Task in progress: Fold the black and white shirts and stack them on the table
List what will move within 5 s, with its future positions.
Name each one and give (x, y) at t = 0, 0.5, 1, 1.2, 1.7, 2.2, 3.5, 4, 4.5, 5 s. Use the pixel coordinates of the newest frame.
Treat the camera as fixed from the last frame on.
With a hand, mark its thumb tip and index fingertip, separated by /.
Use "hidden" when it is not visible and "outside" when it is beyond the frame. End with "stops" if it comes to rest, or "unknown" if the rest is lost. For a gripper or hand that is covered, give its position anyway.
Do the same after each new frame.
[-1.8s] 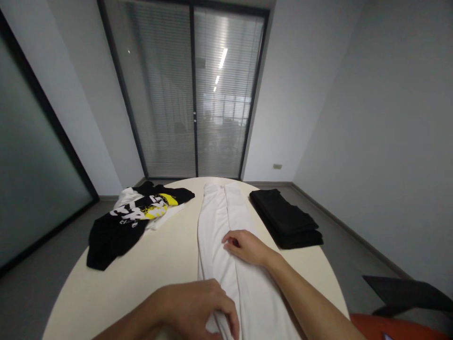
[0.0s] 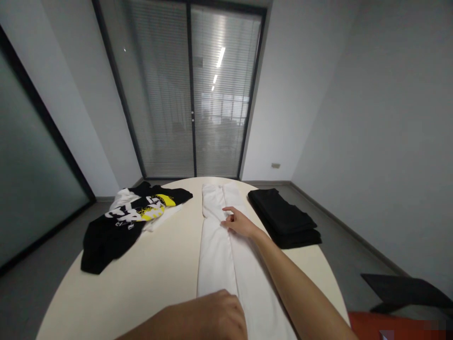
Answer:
white shirt: (231, 255) (231, 253) (230, 253) (231, 253) (220, 240) (220, 241) (222, 243) stops
left hand: outside outside/(259, 333) outside/(246, 305) outside/(254, 310) (209, 311)/(231, 277) outside/(235, 327) (258, 329)/(251, 329) (267, 336)/outside outside/(262, 330) (236, 338)/(237, 330)
right hand: (222, 224)/(222, 212) (229, 225)/(223, 213) (239, 240)/(234, 234) (237, 244)/(233, 231) (223, 233)/(223, 218) (236, 238)/(233, 226) (239, 238)/(235, 227) (239, 234)/(238, 229) (235, 237)/(230, 221) (237, 230)/(236, 232)

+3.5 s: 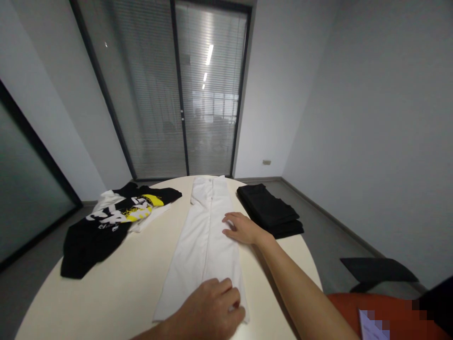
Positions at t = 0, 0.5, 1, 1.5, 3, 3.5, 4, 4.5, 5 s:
white shirt: (208, 238) (208, 238) (208, 238) (209, 238) (209, 250) (210, 251) (212, 254) (214, 251) (211, 249)
left hand: (240, 315)/(234, 315) (248, 320)/(241, 325) (244, 325)/(243, 315) (219, 325)/(219, 318) outside outside (221, 338)/(237, 289) (214, 331)/(228, 270) (213, 334)/(227, 273)
right hand: (225, 232)/(222, 222) (225, 228)/(225, 224) (221, 231)/(217, 217) (224, 225)/(223, 227) (213, 234)/(210, 231) (212, 238)/(206, 223) (214, 230)/(211, 226) (214, 215)/(210, 213) (208, 211)/(206, 213)

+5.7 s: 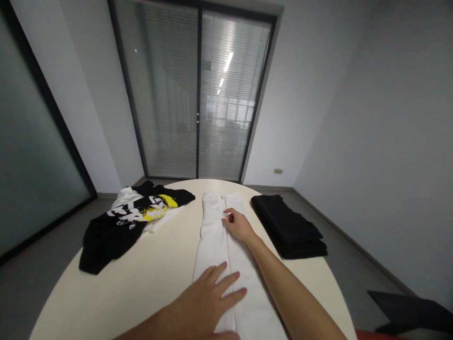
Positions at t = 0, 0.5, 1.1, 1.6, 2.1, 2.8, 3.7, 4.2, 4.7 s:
white shirt: (228, 262) (228, 262) (226, 260) (225, 257) (225, 253) (224, 254) (228, 258) (225, 251) (227, 254)
left hand: outside/(249, 293) outside/(243, 289) (223, 275)/(223, 246) unknown
right hand: (223, 220)/(223, 214) (222, 227)/(217, 217) (218, 206)/(220, 200) (217, 199)/(215, 197) (208, 199)/(208, 198) (200, 206)/(206, 197) (221, 209)/(228, 201) (223, 209)/(231, 202) unknown

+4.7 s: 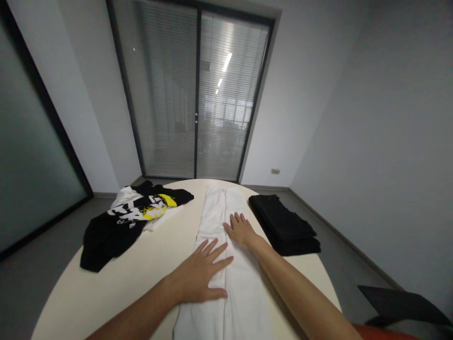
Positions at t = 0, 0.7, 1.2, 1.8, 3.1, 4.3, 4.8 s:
white shirt: (225, 251) (225, 252) (225, 251) (227, 252) (229, 252) (228, 242) (228, 238)
left hand: (225, 301)/(233, 260) (213, 295)/(220, 299) (213, 308)/(223, 308) outside/(237, 329) (223, 330)/(232, 326) (224, 277)/(225, 244) (216, 252)/(217, 250)

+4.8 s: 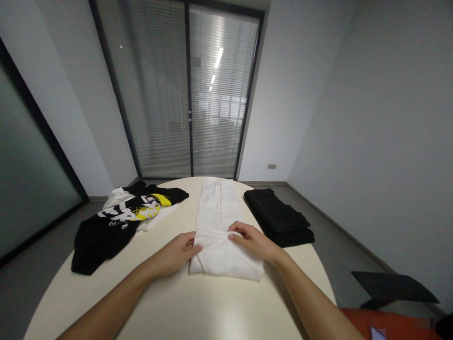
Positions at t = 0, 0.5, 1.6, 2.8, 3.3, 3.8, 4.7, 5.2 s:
white shirt: (221, 232) (221, 251) (220, 246) (218, 269) (219, 275) (220, 280) (218, 278) (218, 274)
left hand: (208, 247)/(210, 245) (206, 264)/(205, 268) (204, 238)/(203, 241) (200, 257)/(198, 256) (197, 255)/(203, 251) (198, 263)/(191, 258) (195, 240)/(195, 227) (195, 228)/(193, 218)
right hand: (230, 235)/(230, 237) (225, 266)/(226, 264) (227, 233)/(226, 232) (225, 245)/(224, 245) (225, 241)/(223, 242) (223, 254)/(221, 254) (225, 232)/(223, 226) (234, 223)/(234, 222)

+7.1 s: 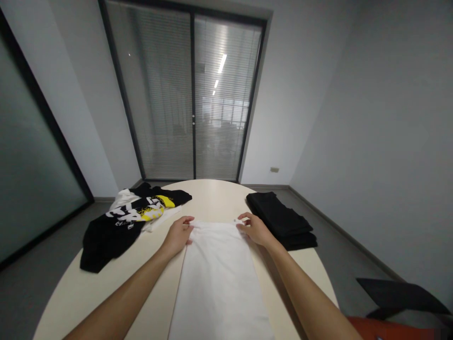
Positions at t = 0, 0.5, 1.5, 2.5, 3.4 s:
white shirt: (218, 276) (217, 264) (219, 259) (219, 249) (219, 249)
left hand: (195, 227)/(195, 219) (197, 219)/(192, 213) (193, 229)/(191, 223) (192, 258)/(198, 247) (188, 238)/(193, 226)
right hand: (238, 226)/(239, 221) (239, 215)/(242, 212) (244, 234)/(244, 231) (251, 252)/(248, 247) (245, 231)/(239, 217)

